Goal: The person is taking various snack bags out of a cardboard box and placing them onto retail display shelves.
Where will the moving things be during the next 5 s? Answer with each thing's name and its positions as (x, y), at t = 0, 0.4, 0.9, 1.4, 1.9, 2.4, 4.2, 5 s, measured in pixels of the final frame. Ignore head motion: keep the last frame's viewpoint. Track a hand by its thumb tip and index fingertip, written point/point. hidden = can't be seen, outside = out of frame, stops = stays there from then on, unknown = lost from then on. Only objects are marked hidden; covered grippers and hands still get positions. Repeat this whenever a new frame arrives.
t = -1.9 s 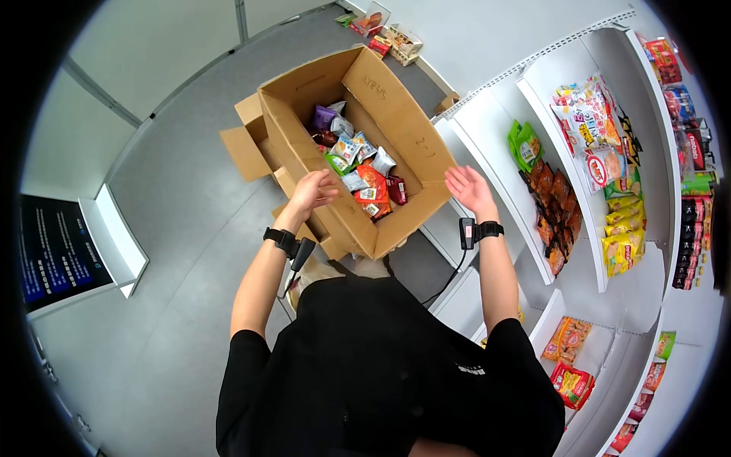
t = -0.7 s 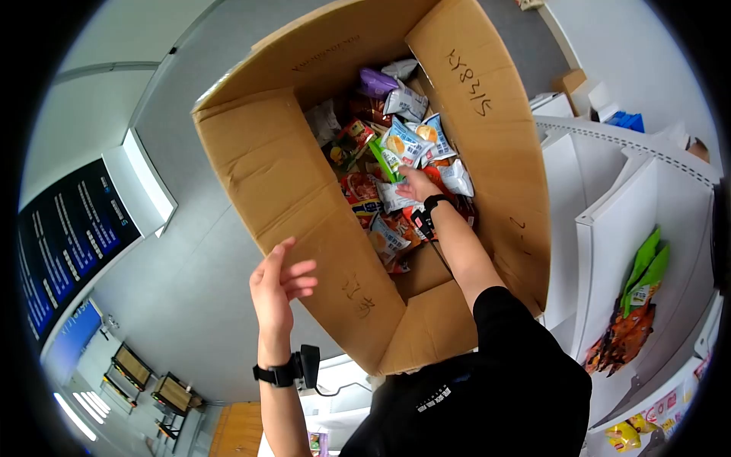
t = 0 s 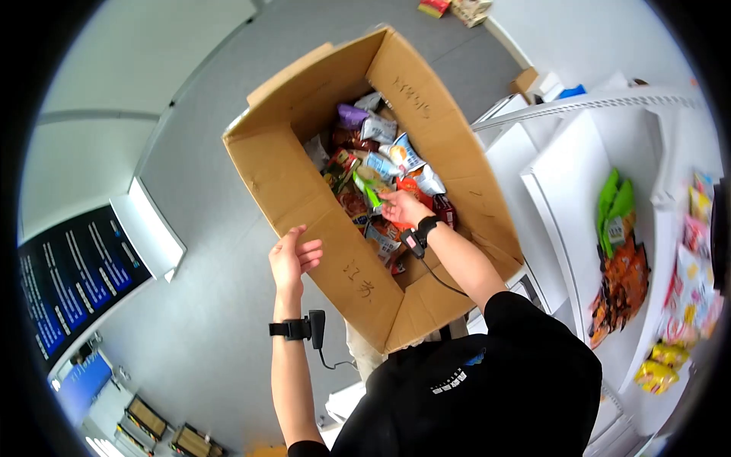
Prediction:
green snack bag: (368, 190) (387, 286) (434, 451) outside outside (462, 443) (619, 214) (625, 218)
left hand: (294, 230)/(306, 230) (349, 280)/(354, 256) (405, 385)/(424, 366) (432, 423)/(443, 408) (429, 437)/(438, 414) (456, 415)/(466, 394) (442, 386)/(450, 371) (506, 350)/(513, 339)
right hand: (383, 194)/(380, 196) (404, 292)/(385, 283) (484, 425)/(487, 401) (468, 450)/(477, 425) (444, 454)/(452, 430) (472, 432)/(474, 411) (625, 215)/(623, 207) (612, 282)/(593, 280)

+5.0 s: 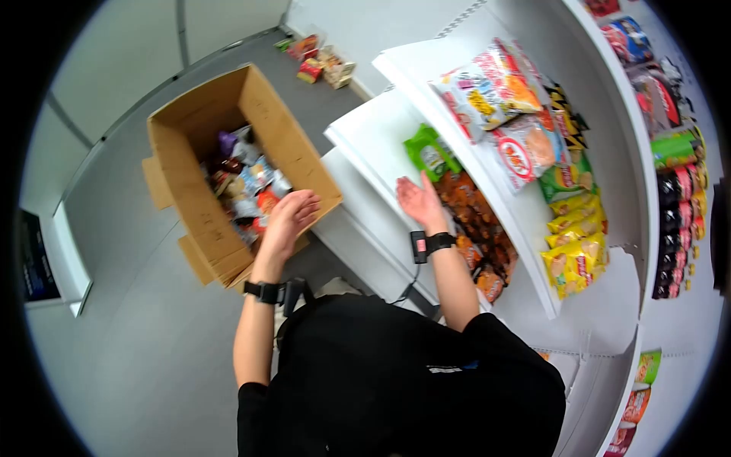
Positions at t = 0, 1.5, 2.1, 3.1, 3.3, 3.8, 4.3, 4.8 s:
red and yellow snack bag: hidden (221, 176) (221, 176) (222, 213) (225, 212) (231, 163) (238, 148) (266, 186)
left hand: (298, 194)/(308, 193) (188, 162)/(177, 172) (188, 161)/(178, 170) (188, 166)/(180, 173) (188, 165)/(181, 171) (185, 168)/(183, 173) (211, 162)/(222, 164) (228, 166)/(240, 169)
right hand: (423, 171)/(405, 179) (267, 111)/(259, 124) (259, 136)/(256, 148) (229, 204)/(230, 207) (231, 202)/(232, 204) (245, 167)/(249, 171) (273, 165)/(271, 166) (293, 198)/(287, 197)

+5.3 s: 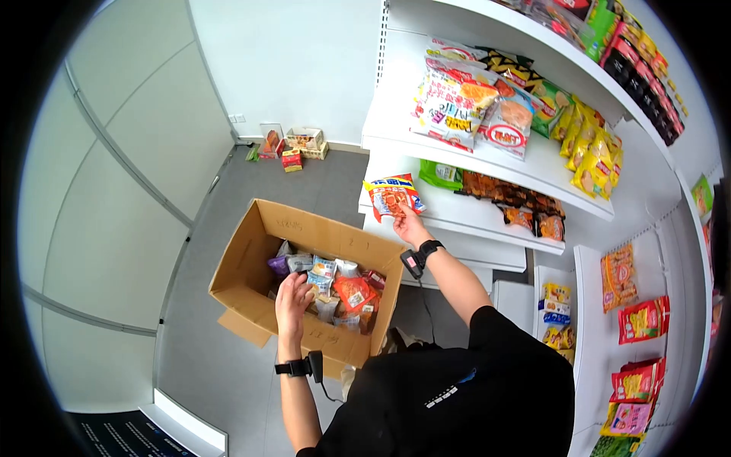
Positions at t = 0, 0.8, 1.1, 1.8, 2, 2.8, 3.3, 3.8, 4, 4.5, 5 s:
red and yellow snack bag: (394, 197) (393, 171) (395, 161) stops
orange-red snack bag: (355, 292) (355, 292) (355, 292) (355, 292) (355, 292) (355, 295) (355, 299) (328, 290) (333, 285) (418, 349) (499, 372)
left hand: (289, 282)/(297, 274) (284, 285)/(291, 279) (284, 306)/(292, 301) (266, 317)/(267, 320) (263, 312)/(265, 314) (262, 316)/(270, 319) (264, 316)/(271, 319) (266, 317)/(273, 315) (276, 322)/(283, 318) (412, 347)/(417, 339) (505, 377)/(507, 370)
right hand: (400, 202)/(399, 206) (394, 168)/(389, 173) (384, 189)/(378, 200) (336, 231)/(336, 239) (334, 245)/(335, 253) (359, 286)/(362, 289) (355, 288)/(358, 292) (337, 279)/(338, 281) (343, 283)/(345, 283) (449, 360)/(441, 358) (532, 408)/(519, 401)

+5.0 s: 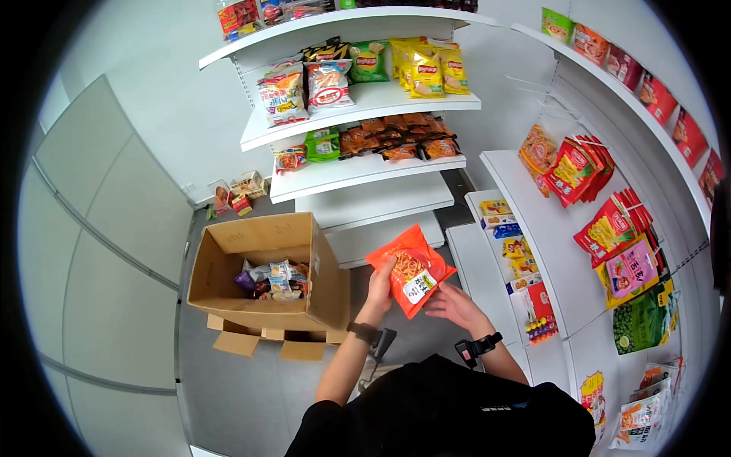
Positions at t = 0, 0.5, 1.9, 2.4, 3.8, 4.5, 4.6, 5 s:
orange-red snack bag: (410, 270) (409, 275) (306, 180) (317, 139) (322, 133) (325, 136) (326, 136) (336, 135)
left hand: (391, 258)/(398, 256) (391, 263)/(399, 260) (238, 255)/(246, 250) (248, 237)/(253, 231) (254, 251)/(260, 248) (250, 255)/(256, 251) (250, 259)/(257, 255) (247, 264)/(254, 261)
right hand: (444, 283)/(432, 283) (431, 283)/(423, 278) (315, 180)/(315, 184) (323, 134)/(323, 141) (329, 128)/(324, 132) (327, 134)/(327, 143) (327, 137)/(326, 146) (336, 132)/(338, 140)

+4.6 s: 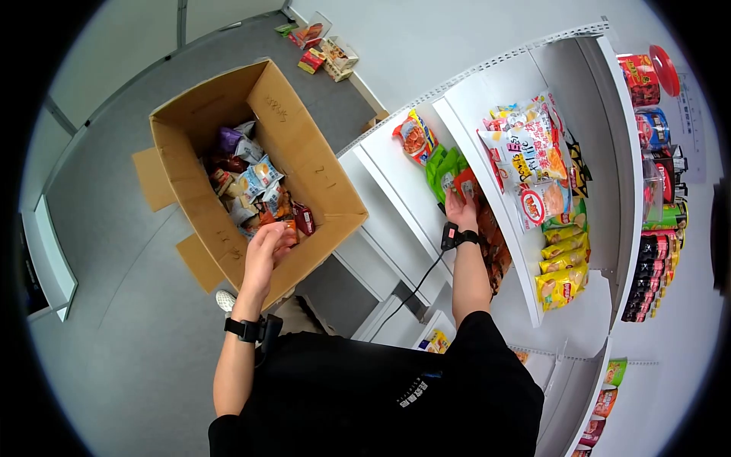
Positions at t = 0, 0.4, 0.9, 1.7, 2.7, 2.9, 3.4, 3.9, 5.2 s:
orange-red snack bag: (466, 184) (469, 191) (467, 183) (425, 134) stops
left hand: (277, 227)/(287, 225) (266, 232)/(276, 229) (285, 223)/(294, 221) (245, 235)/(254, 232) (201, 218)/(213, 218) (200, 208)/(210, 207) (196, 205)/(201, 209) (192, 183)/(188, 186) (191, 188)/(192, 193)
right hand: (468, 191)/(454, 190) (475, 196)/(464, 198) (490, 180)/(488, 175) (429, 135)/(417, 135) (320, 153)/(311, 159) (304, 157)/(296, 165) (289, 189)/(285, 198) (295, 216)/(291, 225) (254, 237)/(258, 236)

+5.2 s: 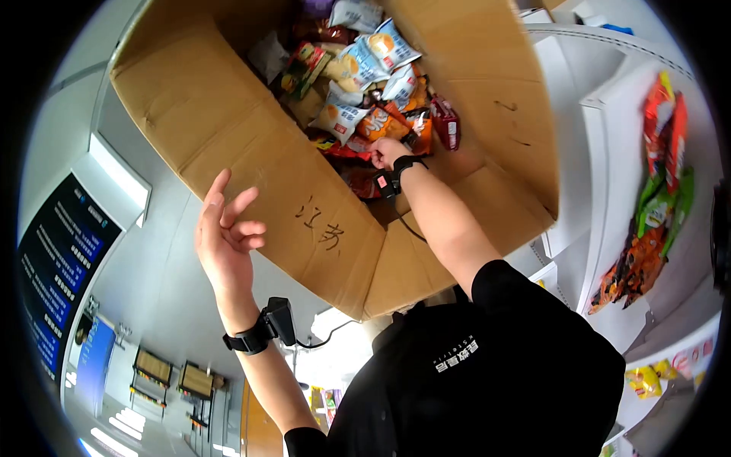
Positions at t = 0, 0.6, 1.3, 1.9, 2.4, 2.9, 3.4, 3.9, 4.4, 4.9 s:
red and yellow snack bag: (344, 147) (430, 335) outside outside (688, 177) (686, 142) (687, 150) stops
left hand: (210, 199)/(225, 178) (271, 273)/(290, 219) outside outside/(469, 444) (351, 447)/(413, 363) (256, 308)/(293, 269) (250, 309)/(288, 274) (254, 267)/(259, 220) (281, 212)/(270, 180) (298, 264)/(306, 224)
right hand: (366, 146)/(372, 146) (448, 270)/(455, 270) outside/(493, 433) (512, 445)/(521, 423) (699, 210)/(693, 195) (693, 176)/(686, 162) (682, 191)/(676, 173) (583, 105)/(564, 101) (352, 117)/(355, 128) (370, 163)/(370, 167)

